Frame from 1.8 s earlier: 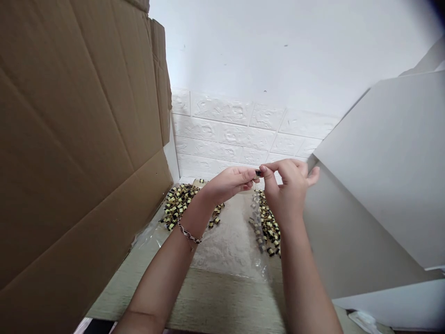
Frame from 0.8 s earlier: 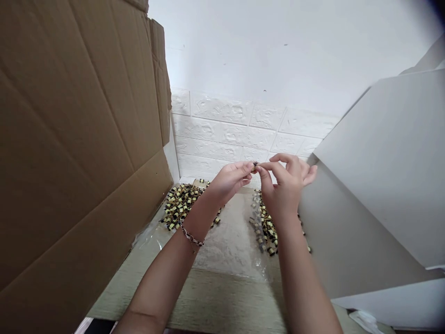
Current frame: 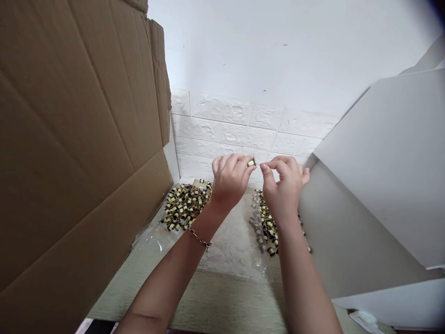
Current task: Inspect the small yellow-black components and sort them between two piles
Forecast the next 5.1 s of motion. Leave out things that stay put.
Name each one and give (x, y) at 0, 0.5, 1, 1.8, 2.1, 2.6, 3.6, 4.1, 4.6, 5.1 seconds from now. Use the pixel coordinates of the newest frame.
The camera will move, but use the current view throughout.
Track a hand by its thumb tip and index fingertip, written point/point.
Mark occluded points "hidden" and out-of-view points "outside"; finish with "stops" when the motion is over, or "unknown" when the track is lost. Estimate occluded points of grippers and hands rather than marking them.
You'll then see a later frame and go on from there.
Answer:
left hand: (256, 167)/(253, 158) (253, 169)/(252, 159) (255, 172)/(256, 162) (260, 168)/(267, 166) (256, 165)/(262, 170) (253, 164)/(258, 170) (251, 161)/(258, 168) (250, 161)/(255, 169) (257, 165)/(262, 173) (258, 166)/(260, 176)

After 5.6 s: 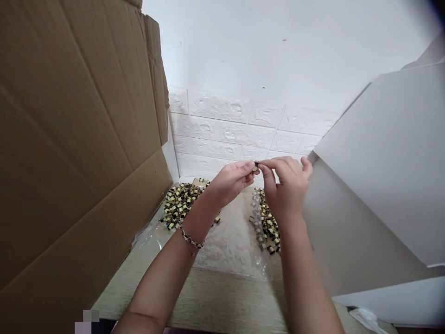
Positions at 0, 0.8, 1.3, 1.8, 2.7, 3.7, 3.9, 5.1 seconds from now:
left hand: (255, 162)/(259, 170) (255, 162)/(256, 161) (263, 170)/(266, 162) (264, 175)/(266, 168) (265, 173)/(265, 166) stops
right hand: (262, 164)/(259, 166) (259, 169)/(256, 174) (272, 161)/(263, 161) (273, 160)/(270, 165) (272, 163)/(270, 169) (275, 159)/(272, 165) (276, 158)/(273, 166) (271, 164)/(268, 166)

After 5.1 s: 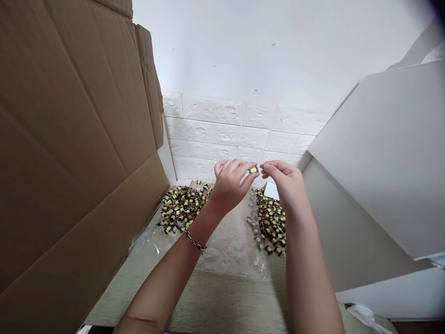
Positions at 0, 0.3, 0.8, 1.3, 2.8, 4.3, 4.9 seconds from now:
right hand: (264, 165)/(262, 168) (263, 166)/(260, 168) (266, 170)/(264, 172) (262, 167)/(261, 174) (264, 163)/(266, 180) (260, 164)/(256, 175) (266, 161)/(261, 176)

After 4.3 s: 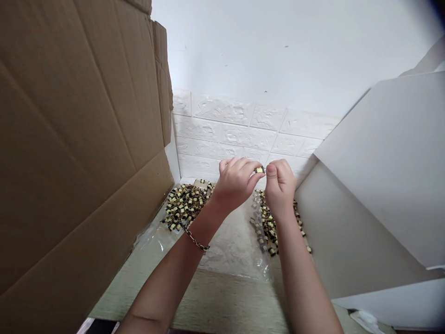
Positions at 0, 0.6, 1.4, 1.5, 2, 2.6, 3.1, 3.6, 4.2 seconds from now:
small yellow-black component: (259, 170) (263, 169) (268, 167) (268, 168) (267, 172) (266, 173) (266, 176) (260, 181) (255, 185)
left hand: (263, 174)/(261, 168) (268, 172)/(266, 167) (269, 169)/(268, 166) (268, 168)/(270, 167) (265, 167)/(268, 173) (262, 167)/(269, 175) (266, 171)/(270, 179) (269, 197)/(268, 196) (263, 185)/(255, 192)
right hand: (270, 165)/(265, 176) (278, 162)/(271, 178) (275, 164)/(270, 180) (275, 165)/(270, 180) (279, 163)/(274, 180) (277, 163)/(270, 179) (274, 164)/(268, 180) (265, 179)/(272, 195) (259, 177)/(262, 191)

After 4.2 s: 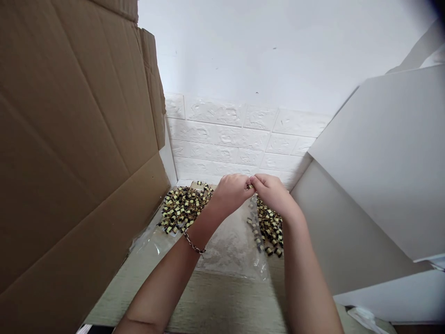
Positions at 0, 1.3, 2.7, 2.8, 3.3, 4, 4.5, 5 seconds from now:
small yellow-black component: (248, 186) (259, 174) (265, 175) (264, 174) (261, 174) (260, 174) (258, 174) (256, 170)
left hand: (256, 185)/(249, 192) (265, 178)/(261, 172) (263, 173)/(269, 175) (263, 173)/(268, 175) (260, 170)/(264, 176) (260, 170)/(264, 177) (257, 169)/(260, 176) (255, 166)/(259, 171)
right hand: (252, 177)/(256, 190) (270, 167)/(277, 183) (272, 168)/(281, 190) (271, 170)/(280, 191) (274, 171)/(279, 182) (269, 174)/(263, 173) (267, 173)/(260, 174) (271, 170)/(268, 179)

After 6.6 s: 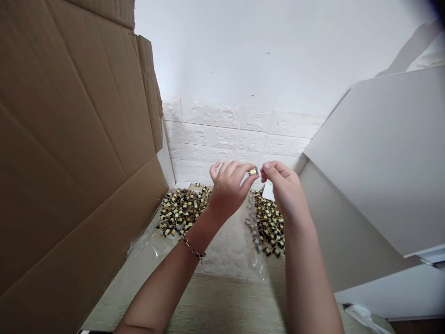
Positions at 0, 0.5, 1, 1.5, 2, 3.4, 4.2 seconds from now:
small yellow-black component: (253, 172) (254, 172) (254, 173) (255, 173) (258, 181) (255, 179) (250, 170)
left hand: (257, 176)/(256, 170) (258, 177)/(256, 171) (258, 177)/(255, 171) (258, 176)/(258, 173) (260, 179)/(262, 184) (253, 175)/(256, 182) (259, 176)/(249, 159)
right hand: (265, 164)/(263, 176) (265, 163)/(262, 179) (260, 165)/(266, 181) (264, 164)/(273, 182) (261, 171)/(275, 188) (260, 167)/(257, 184) (259, 164)/(263, 180)

